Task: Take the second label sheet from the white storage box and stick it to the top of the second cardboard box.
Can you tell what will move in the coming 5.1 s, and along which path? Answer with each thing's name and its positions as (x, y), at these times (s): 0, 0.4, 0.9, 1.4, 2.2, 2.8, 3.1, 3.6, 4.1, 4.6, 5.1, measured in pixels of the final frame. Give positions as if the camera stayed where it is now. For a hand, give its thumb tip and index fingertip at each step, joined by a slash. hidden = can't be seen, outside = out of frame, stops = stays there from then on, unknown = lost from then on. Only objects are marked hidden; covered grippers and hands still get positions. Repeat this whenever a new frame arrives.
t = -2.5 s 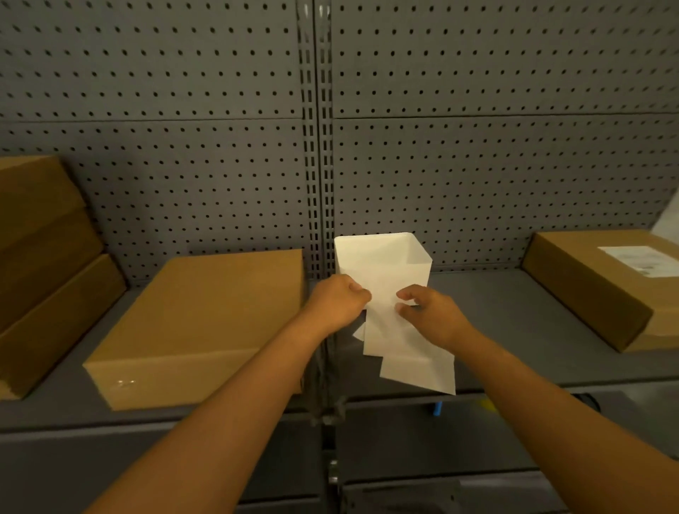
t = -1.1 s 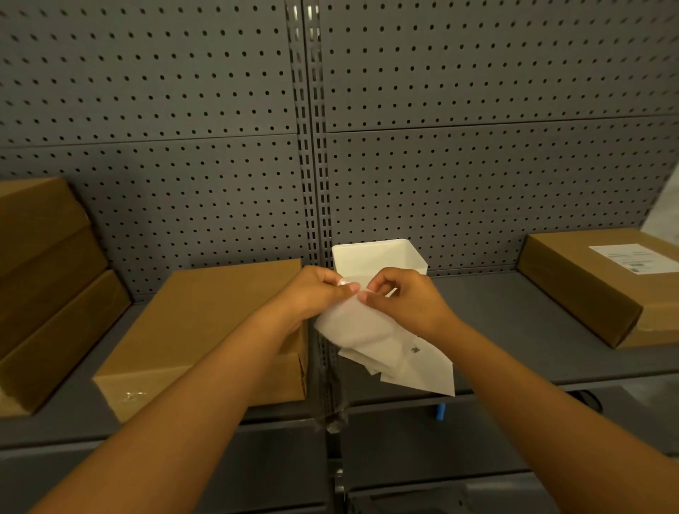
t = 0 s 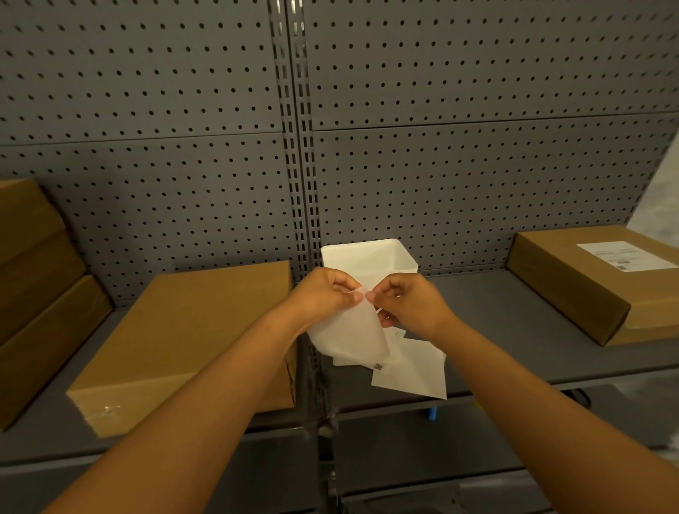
white printed shipping label: (352, 331) (350, 330) (374, 319) (398, 319) (432, 317) (436, 261) (426, 266) (422, 253) (387, 257) (301, 245) (213, 267)
glossy white label backing sheet: (349, 331) (346, 330) (329, 332) (333, 330) (341, 311) (346, 301) (343, 296) (366, 317) (432, 335) stops
left hand: (364, 293)/(365, 295) (355, 298)/(359, 299) (326, 303)/(325, 302) (310, 304)/(315, 304) (302, 293)/(310, 292) (330, 274)/(339, 274) (332, 264)/(334, 258) (355, 301)/(351, 287) (358, 250)/(365, 262) (293, 250)/(300, 253) (192, 273)/(208, 268)
right hand: (368, 291)/(372, 298) (370, 291)/(367, 297) (401, 288)/(399, 298) (434, 300)/(431, 313) (466, 292)/(462, 301) (476, 250)/(472, 254) (465, 250)/(462, 256) (461, 240)/(457, 247) (427, 232)/(424, 239) (312, 270)/(312, 272) (241, 277)/(246, 274)

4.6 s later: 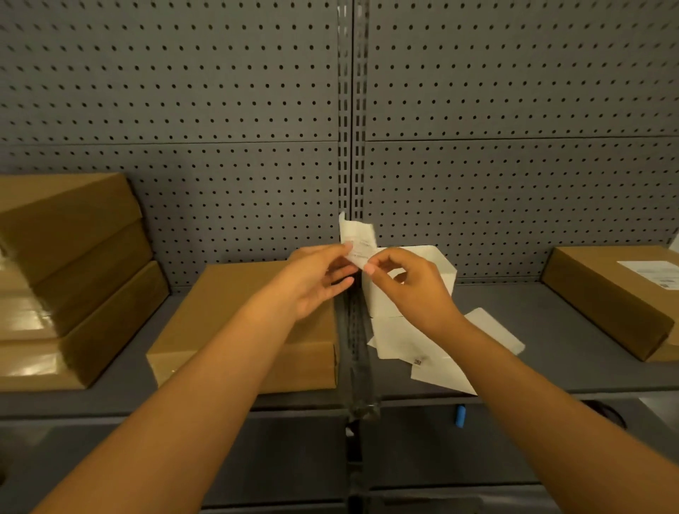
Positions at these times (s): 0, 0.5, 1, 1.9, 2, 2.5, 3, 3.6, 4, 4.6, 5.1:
white printed shipping label: (359, 242) (282, 257) (258, 264) (256, 253) (257, 257) (265, 287) (267, 290) (265, 291) stops
left hand: (352, 246)/(357, 249) (259, 261)/(272, 258) (231, 268)/(243, 264) (223, 251)/(222, 254) (223, 257)/(222, 260) (235, 282)/(230, 289) (238, 287)/(232, 292) (241, 289)/(229, 295) (243, 292)/(231, 294) (232, 283)/(240, 278) (250, 288)/(258, 279)
right hand: (369, 264)/(367, 267) (305, 267)/(306, 265) (280, 262)/(286, 272) (281, 247)/(286, 258) (281, 252)/(286, 265) (288, 280)/(297, 290) (287, 282)/(297, 292) (288, 287)/(295, 295) (285, 289)/(293, 294) (286, 283)/(289, 283) (260, 287)/(262, 283)

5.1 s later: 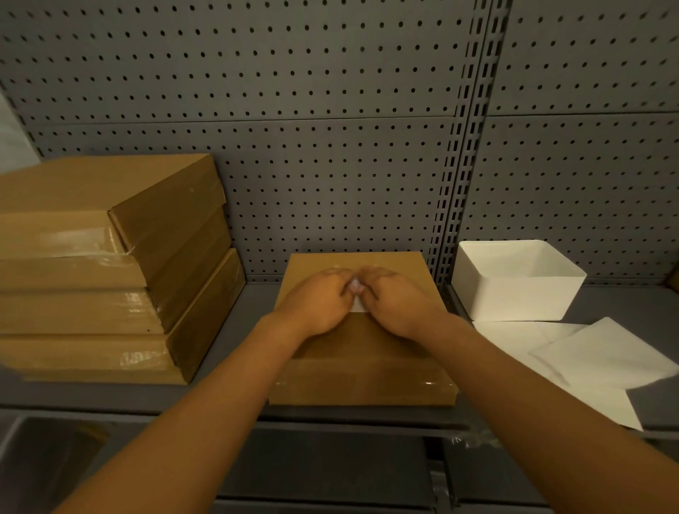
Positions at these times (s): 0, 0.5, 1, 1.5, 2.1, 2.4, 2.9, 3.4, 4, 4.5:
left hand: (352, 286)/(354, 274) (315, 293)/(313, 270) (342, 319)/(348, 294) (354, 335)/(361, 303) (334, 306)/(332, 278) (333, 292)/(333, 275) (352, 287)/(355, 271) (344, 277)/(343, 244) (341, 292)/(343, 270) (330, 305)/(331, 282)
right hand: (361, 285)/(359, 279) (398, 291)/(399, 286) (367, 325)/(360, 297) (365, 336)/(359, 305) (384, 310)/(383, 284) (383, 298)/(385, 279) (358, 293)/(360, 268) (370, 278)/(368, 267) (374, 292)/(373, 269) (391, 305)/(384, 284)

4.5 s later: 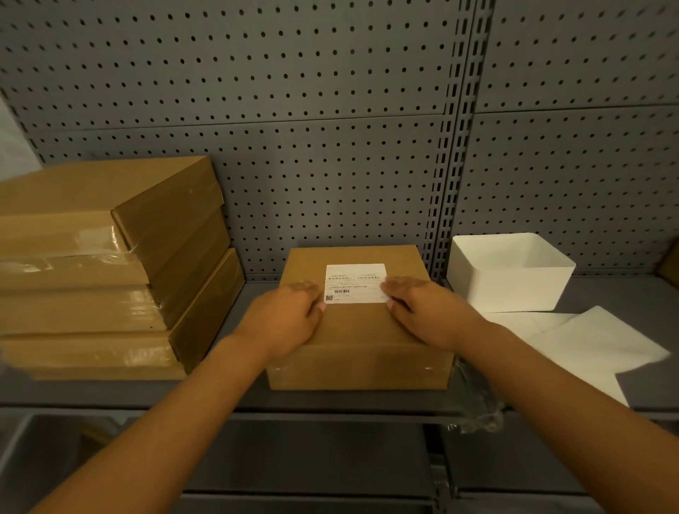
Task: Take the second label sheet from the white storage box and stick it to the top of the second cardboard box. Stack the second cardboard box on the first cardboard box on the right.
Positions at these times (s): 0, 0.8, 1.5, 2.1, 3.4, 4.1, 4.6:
flat brown cardboard box: (358, 318) (358, 318) (351, 289) (459, 175) outside outside outside
left hand: (327, 299)/(328, 277) (315, 285)/(305, 280) (291, 271)/(271, 263) (372, 176)/(338, 141) outside outside outside
right hand: (386, 298)/(379, 278) (410, 290)/(412, 274) (406, 267)/(419, 249) (554, 180)/(585, 145) outside outside outside

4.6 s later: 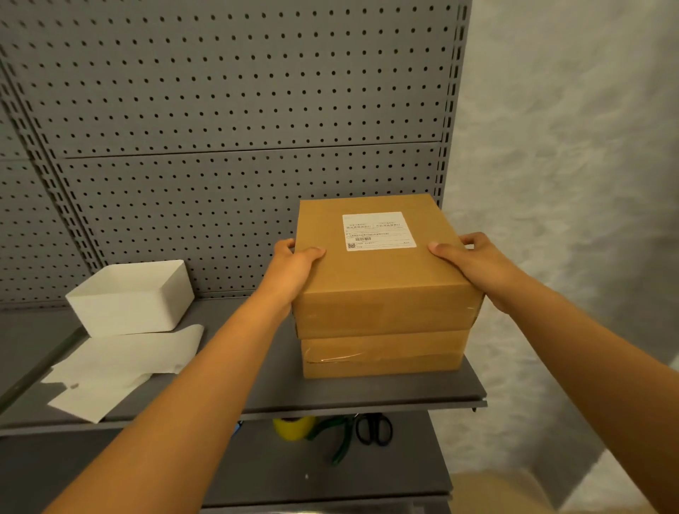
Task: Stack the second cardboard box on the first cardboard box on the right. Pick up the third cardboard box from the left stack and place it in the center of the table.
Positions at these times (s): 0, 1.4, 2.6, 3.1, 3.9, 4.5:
flat brown cardboard box: (382, 263) (407, 265) stops
left hand: (320, 245)/(298, 240) (175, 247)/(182, 212) outside outside outside outside
right hand: (431, 239)/(452, 237) (230, 246)/(219, 204) outside outside outside outside

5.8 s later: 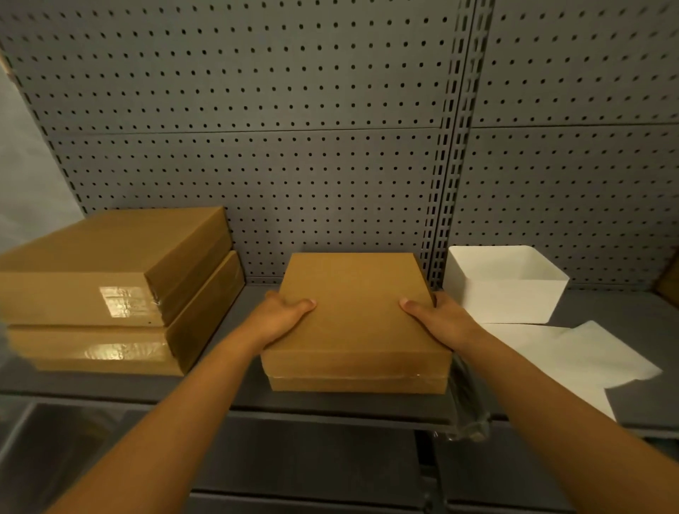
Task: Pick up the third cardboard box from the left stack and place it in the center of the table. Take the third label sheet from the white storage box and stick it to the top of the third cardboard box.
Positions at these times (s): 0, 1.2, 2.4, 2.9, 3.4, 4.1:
glossy white label backing sheet: (594, 355) (594, 355) (553, 327) (536, 330) stops
left hand: (316, 296)/(289, 296) (495, 296)/(491, 284) (524, 308)/(528, 297) (543, 297)/(525, 298) (526, 309)/(525, 300) (530, 312)/(527, 296)
right hand: (398, 295)/(419, 293) (556, 322)/(550, 313) (563, 298)/(556, 292) (536, 300)/(533, 303) (529, 303)/(533, 304) (527, 301)/(535, 306)

